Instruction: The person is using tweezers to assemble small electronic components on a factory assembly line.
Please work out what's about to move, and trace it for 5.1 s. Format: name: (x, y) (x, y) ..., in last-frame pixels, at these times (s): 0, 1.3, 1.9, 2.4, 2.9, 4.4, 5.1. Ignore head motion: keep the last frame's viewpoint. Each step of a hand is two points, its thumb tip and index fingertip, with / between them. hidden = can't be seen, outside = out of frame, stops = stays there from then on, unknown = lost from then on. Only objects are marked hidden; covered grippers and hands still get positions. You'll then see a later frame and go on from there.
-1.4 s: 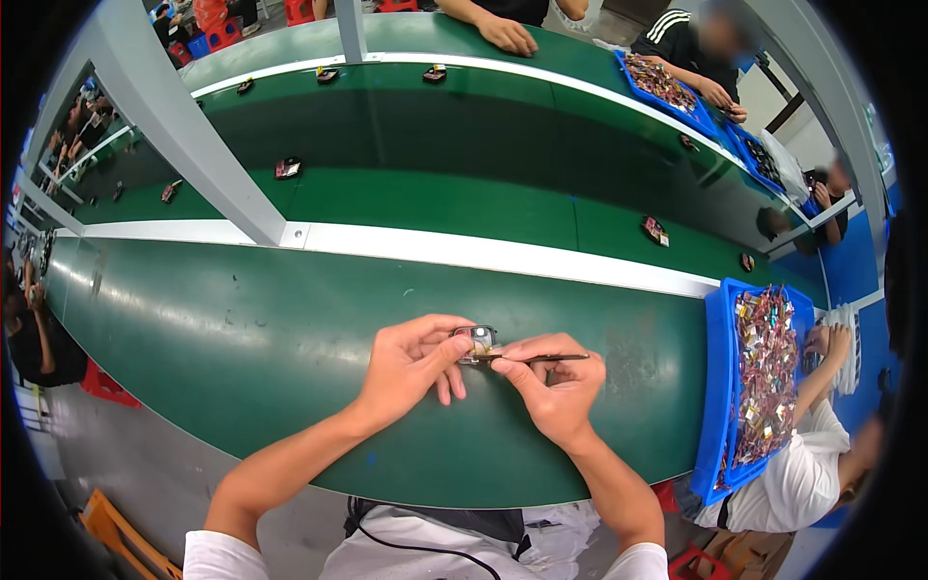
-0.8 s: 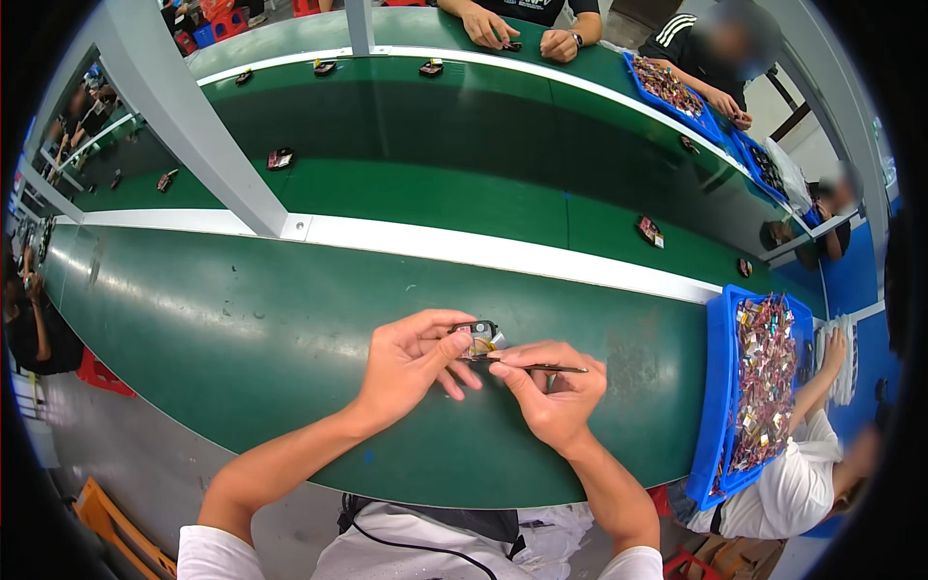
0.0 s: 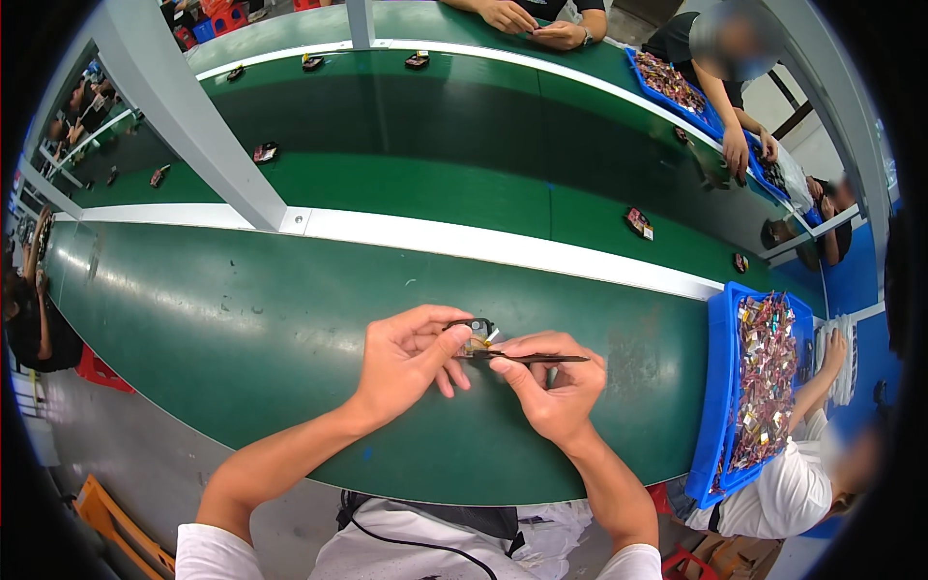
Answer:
black tweezers: (536, 358) (520, 362) (524, 363) (519, 367) (516, 370) (527, 369) (539, 373)
right hand: (496, 358)/(508, 348) (484, 360)/(497, 352) (488, 358)/(499, 358) (486, 355)/(493, 359) (485, 356)/(491, 360) (491, 359)/(501, 359) (501, 363)/(512, 363)

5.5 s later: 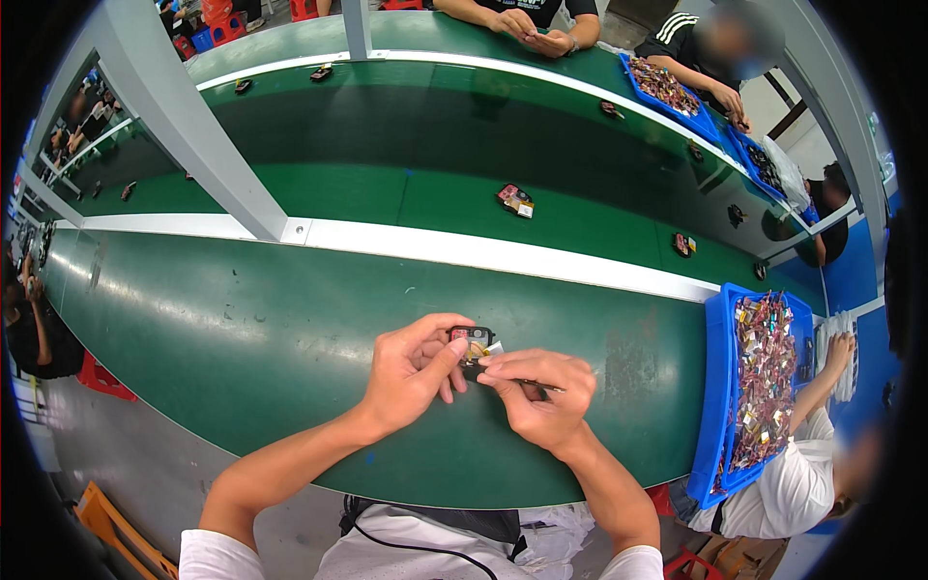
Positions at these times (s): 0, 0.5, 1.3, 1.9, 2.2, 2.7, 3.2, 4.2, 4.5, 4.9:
black tweezers: (522, 381) (495, 396) (511, 352) (496, 357) (488, 359) (520, 359) (520, 358) (524, 349) stops
small black electronic module with battery: (473, 348) (472, 357) (390, 147) (327, 179) stops
small black electronic module with battery: (515, 200) (515, 200) (515, 200) (501, 223) (479, 321) (450, 343) (454, 340) (460, 345) stops
left hand: (465, 346)/(476, 327) (456, 348)/(463, 336) (394, 156)/(391, 151) (440, 201)/(433, 201) (422, 288)/(420, 280) (448, 335)/(451, 325) (452, 339)/(453, 327) (458, 345)/(462, 332) stops
right hand: (492, 371)/(497, 371) (481, 383)/(478, 385) (488, 348)/(499, 344) (479, 351)/(491, 350) (468, 367)/(477, 355) (490, 360)/(501, 351) stops

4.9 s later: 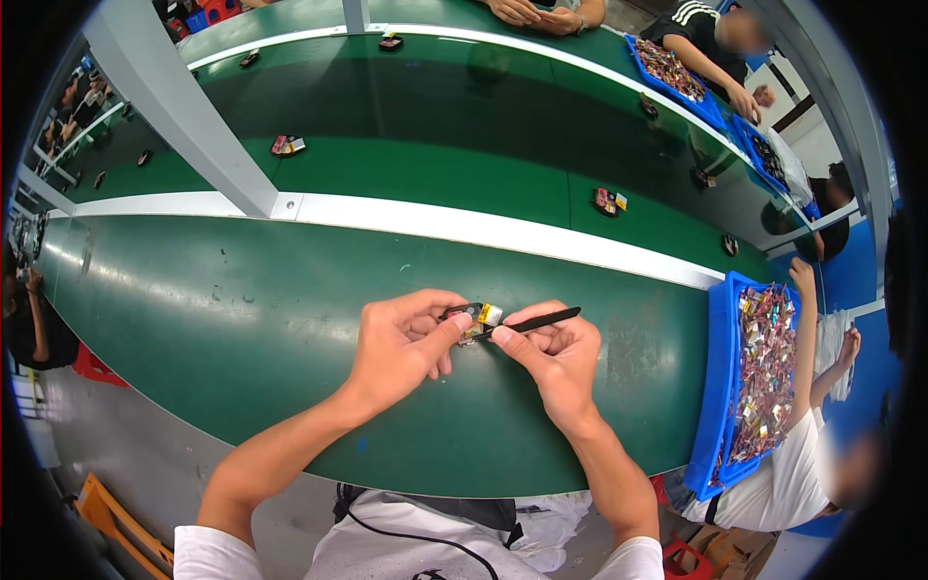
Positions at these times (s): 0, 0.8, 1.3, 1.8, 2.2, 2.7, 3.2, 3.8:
black tweezers: (531, 323) (545, 337) (542, 353) (541, 345) (535, 361) (529, 379) (522, 374) (520, 329)
small black electronic module with battery: (471, 322) (482, 326) (487, 329) (480, 326) (479, 329) (480, 329) (483, 332) (373, 144)
left hand: (461, 320)/(464, 306) (465, 310)/(482, 306) (464, 313)/(484, 303) (465, 317)/(482, 302) (468, 317)/(481, 303) (473, 329)/(484, 309) (470, 322)/(476, 306) (367, 134)/(359, 127)
right hand: (499, 328)/(507, 319) (507, 338)/(520, 331) (504, 349)/(519, 345) (503, 346)/(517, 337) (494, 355)/(510, 350) (499, 361)/(496, 361) (495, 357)/(493, 359) (499, 325)/(514, 320)

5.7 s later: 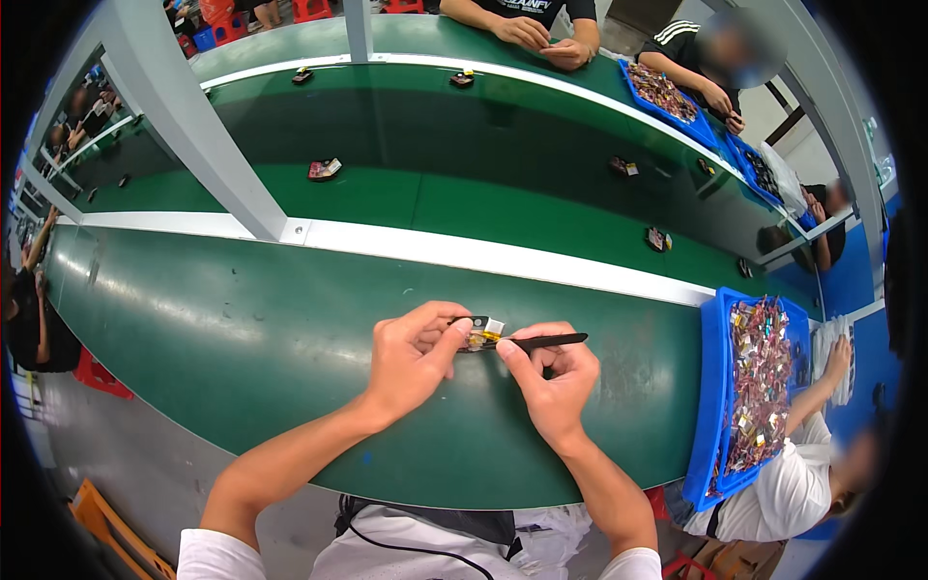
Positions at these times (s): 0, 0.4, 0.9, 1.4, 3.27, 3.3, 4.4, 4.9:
black tweezers: (536, 341) (531, 336) (531, 336) (535, 351) (522, 378) (523, 378) (505, 350) (510, 347)
small black electronic module with battery: (480, 333) (477, 333) (477, 332) (480, 334) (479, 339) (480, 339) (379, 164) (345, 171)
small black electronic module with battery: (658, 239) (658, 239) (658, 239) (658, 239) (658, 239) (658, 239) (658, 239) (637, 232)
left hand: (464, 324)/(469, 316) (468, 329)/(473, 317) (466, 329)/(470, 314) (466, 322)/(475, 322) (463, 322)/(473, 319) (464, 322)/(473, 319) (354, 151)/(346, 138) (559, 200)/(540, 204)
right hand: (504, 341)/(518, 336) (503, 339)/(512, 331) (505, 339)/(511, 332) (505, 348)/(517, 342) (492, 364)/(498, 364) (492, 364)/(497, 367) (486, 341)/(500, 339) (493, 342)/(505, 340)

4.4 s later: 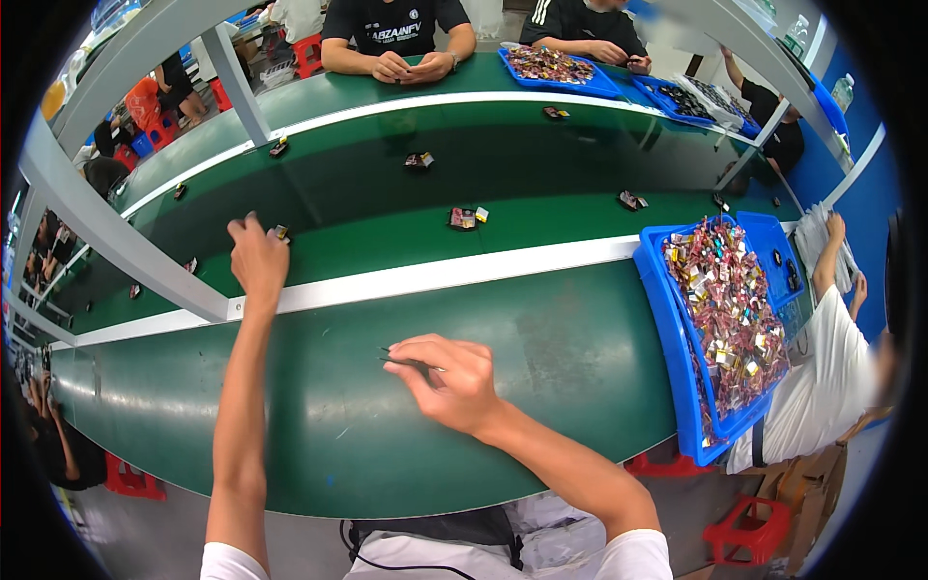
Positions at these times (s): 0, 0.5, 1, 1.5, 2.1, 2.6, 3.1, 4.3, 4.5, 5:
black tweezers: (412, 364) (419, 360) (415, 369) (442, 349) (445, 353) (447, 344) (448, 355) (451, 345) (452, 354) (452, 358)
small black electronic module with battery: (277, 236) (247, 253) stops
small black electronic module with battery: (465, 217) (453, 222) (380, 295) (346, 356) (352, 354) (357, 355) (355, 353) (362, 351) stops
left hand: (265, 229)/(257, 220) (454, 209)/(438, 219) (385, 279)/(384, 284) (368, 343)/(371, 344) (380, 350)/(377, 350) (388, 355)/(382, 346) (382, 350)/(379, 348) (385, 346)/(390, 344) stops
right hand: (395, 360)/(400, 356) (403, 360)/(411, 355) (397, 369)/(405, 363) (417, 358)/(424, 350) (419, 359)/(427, 349) (424, 354)/(430, 346) (421, 364)/(429, 352) (426, 357)/(432, 346) (425, 361)/(432, 353) (422, 367)/(428, 360)

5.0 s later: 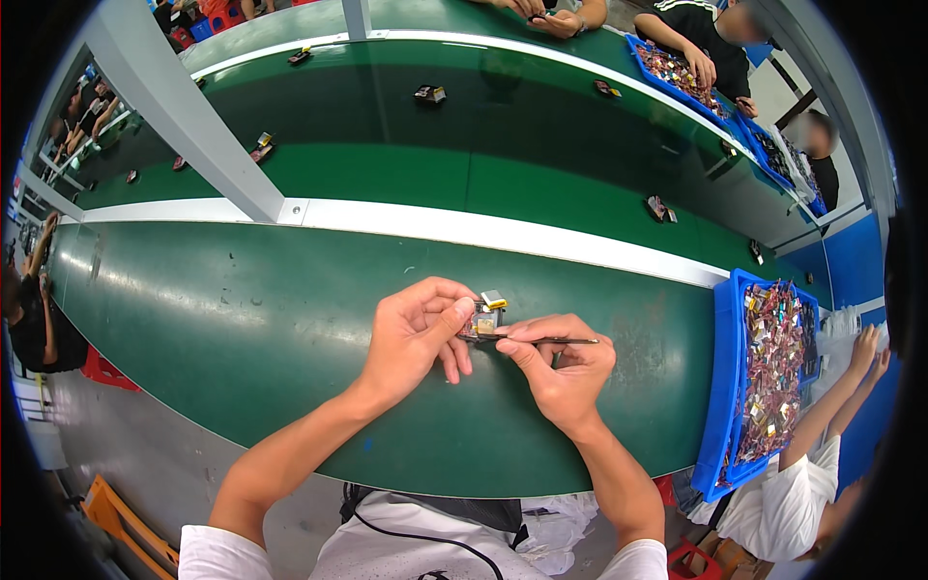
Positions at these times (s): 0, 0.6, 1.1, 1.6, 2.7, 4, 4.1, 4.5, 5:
black tweezers: (542, 339) (544, 334) (534, 345) (530, 360) (496, 337) (535, 317) (542, 316) stops
small black electronic module with battery: (483, 320) (479, 316) (478, 318) (483, 318) (389, 141) (346, 143) stops
small black electronic module with battery: (660, 209) (660, 209) (660, 209) (660, 209) (660, 209) (505, 333) (486, 330) (463, 315) (470, 317)
left hand: (465, 302)/(475, 303) (463, 298)/(471, 298) (464, 300)/(472, 299) (475, 315)/(479, 299) (366, 136)/(358, 131) (462, 295)/(460, 289) (464, 297)/(463, 288) (471, 308)/(476, 291) (476, 313)/(482, 294)
right hand: (502, 339)/(515, 334) (504, 335)/(518, 326) (496, 342)/(507, 336) (495, 344)/(501, 345) (479, 329)/(494, 327) (503, 323)/(513, 311) (505, 322)/(518, 310) (510, 321)/(523, 313) (514, 317)/(524, 308)

